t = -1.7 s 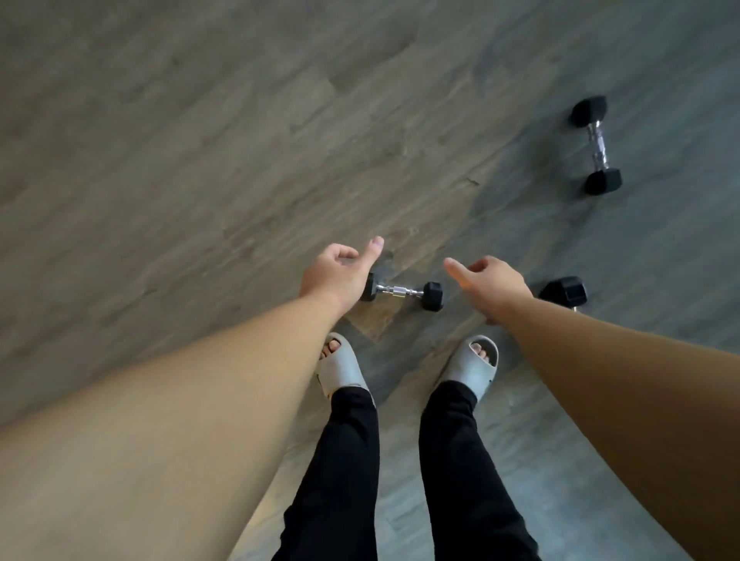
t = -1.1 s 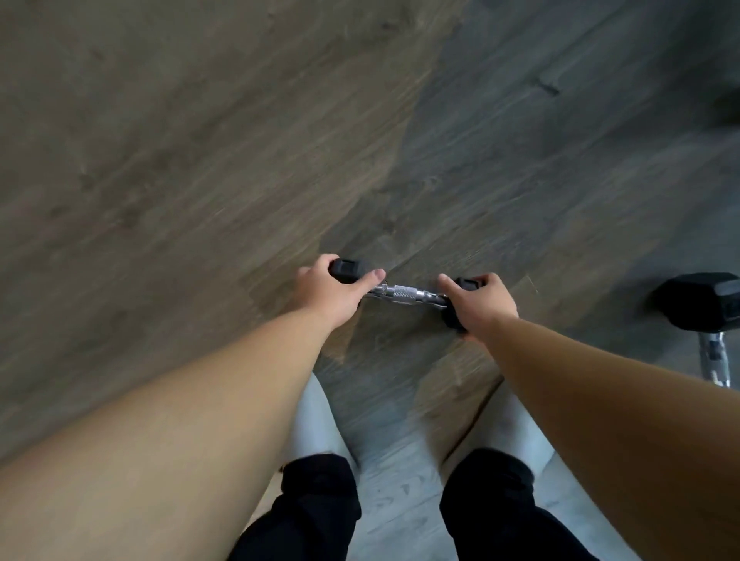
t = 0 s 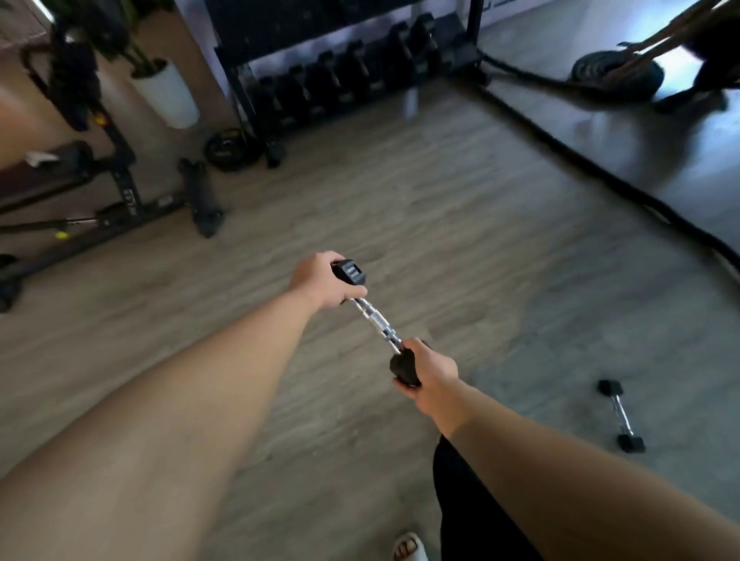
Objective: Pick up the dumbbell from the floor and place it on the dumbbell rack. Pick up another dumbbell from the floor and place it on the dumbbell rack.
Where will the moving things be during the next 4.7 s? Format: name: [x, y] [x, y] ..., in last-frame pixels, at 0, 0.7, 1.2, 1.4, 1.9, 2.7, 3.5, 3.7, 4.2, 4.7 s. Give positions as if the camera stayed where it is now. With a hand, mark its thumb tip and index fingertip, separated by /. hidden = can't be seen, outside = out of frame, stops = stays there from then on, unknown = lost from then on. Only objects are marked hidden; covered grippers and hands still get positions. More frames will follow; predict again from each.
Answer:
small black hex dumbbell: [377, 320] [330, 93] [299, 2] outside outside [274, 22] [280, 40] stops
left hand: [369, 294]/[353, 268] [312, 53]/[294, 37] outside outside outside outside [271, 10]/[273, 2] [271, 9]/[273, 1] [265, 1]/outside outside
right hand: [398, 345]/[408, 354] [349, 98]/[357, 110] [315, 12]/[319, 15] outside/[320, 1] outside [278, 17]/[290, 33] [275, 36]/[285, 38] [275, 37]/[284, 38] [287, 18]/[300, 24] outside

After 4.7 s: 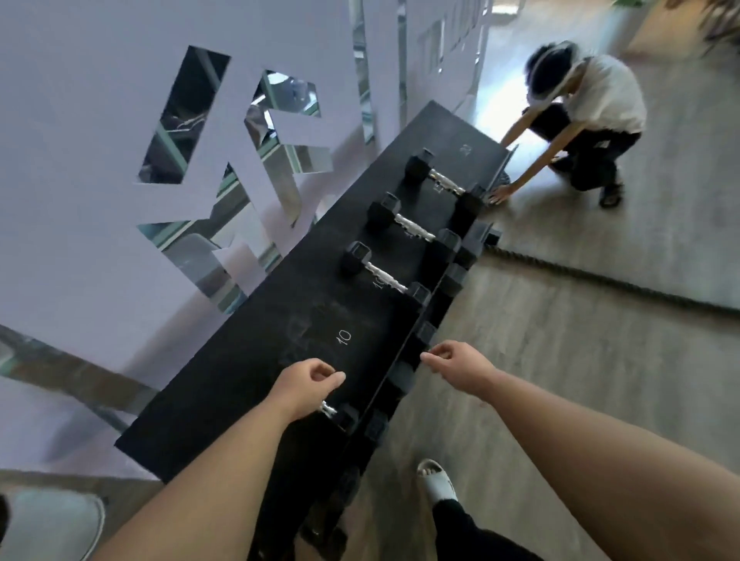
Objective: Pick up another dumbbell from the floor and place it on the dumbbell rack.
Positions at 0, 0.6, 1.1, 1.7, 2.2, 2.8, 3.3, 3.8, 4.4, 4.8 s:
left hand: [348, 378]/[340, 380] outside/[710, 518] outside outside unknown
right hand: [428, 356]/[435, 366] outside unknown

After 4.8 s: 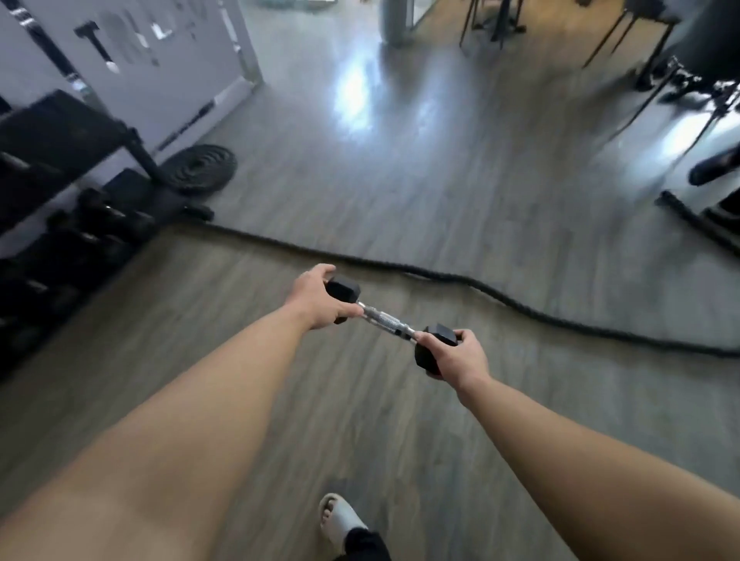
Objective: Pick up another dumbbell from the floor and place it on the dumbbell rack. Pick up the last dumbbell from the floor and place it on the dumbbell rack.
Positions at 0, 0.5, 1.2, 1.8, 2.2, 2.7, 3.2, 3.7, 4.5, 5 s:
small black hex dumbbell: [387, 323] outside outside outside outside outside outside outside outside hidden
left hand: [358, 311]/[334, 275] outside outside outside outside outside outside outside outside outside
right hand: [405, 333]/[429, 337] [48, 339]/[112, 324] outside outside outside outside outside outside outside outside

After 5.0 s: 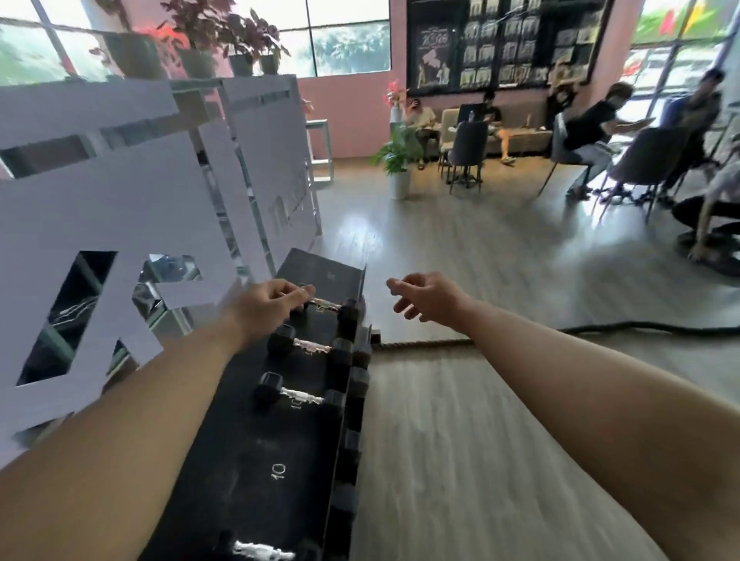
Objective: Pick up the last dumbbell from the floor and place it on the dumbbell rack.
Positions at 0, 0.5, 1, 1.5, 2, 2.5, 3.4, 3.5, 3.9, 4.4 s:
left hand: [322, 284]/[314, 305] [645, 273]/[611, 291] outside outside outside outside outside outside outside outside
right hand: [396, 283]/[403, 299] [714, 279]/[705, 298] outside outside outside outside outside outside outside outside

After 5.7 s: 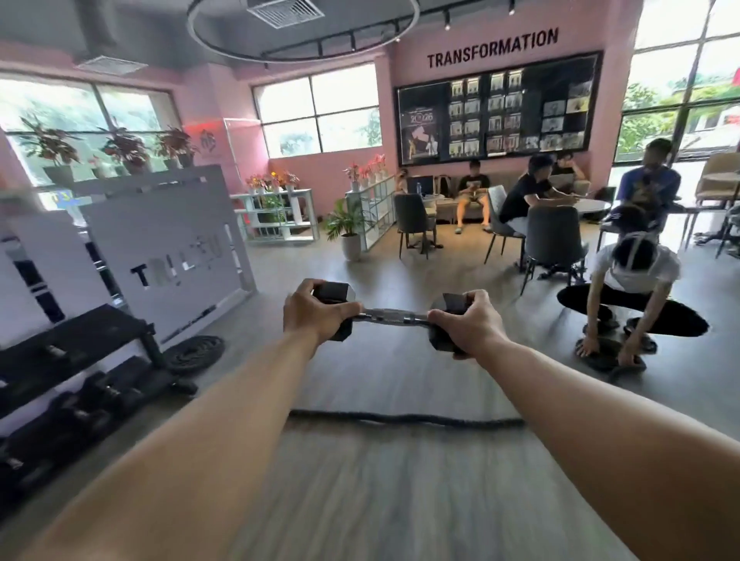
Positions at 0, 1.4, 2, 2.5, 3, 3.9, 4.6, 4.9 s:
larger black hex dumbbell: [393, 317] outside outside outside outside outside outside outside
left hand: [363, 304]/[335, 289] outside outside outside outside outside outside outside
right hand: [426, 311]/[458, 300] outside/[22, 359] outside outside outside outside outside outside

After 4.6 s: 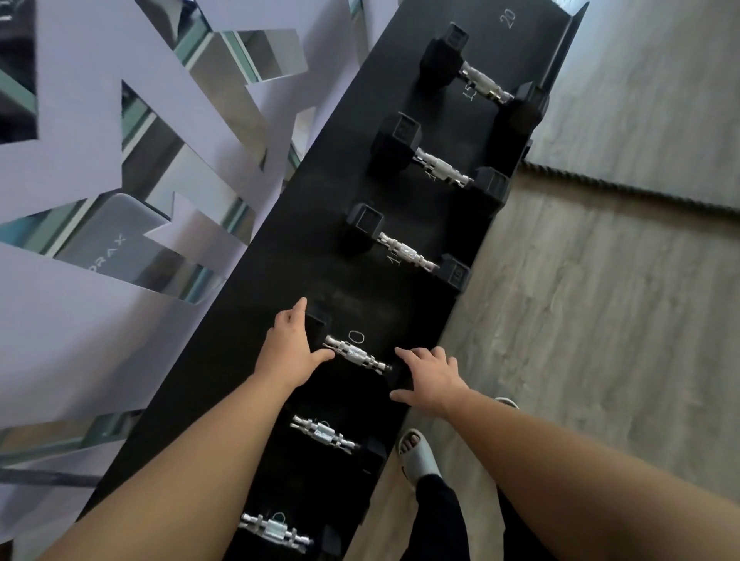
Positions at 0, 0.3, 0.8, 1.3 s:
left hand: [331, 350]/[300, 299] [328, 346]/[306, 302] [331, 335]/[307, 287] [317, 342]/[307, 321]
right hand: [389, 398]/[400, 345] [394, 403]/[398, 349] [398, 391]/[402, 335] [409, 354]/[415, 313]

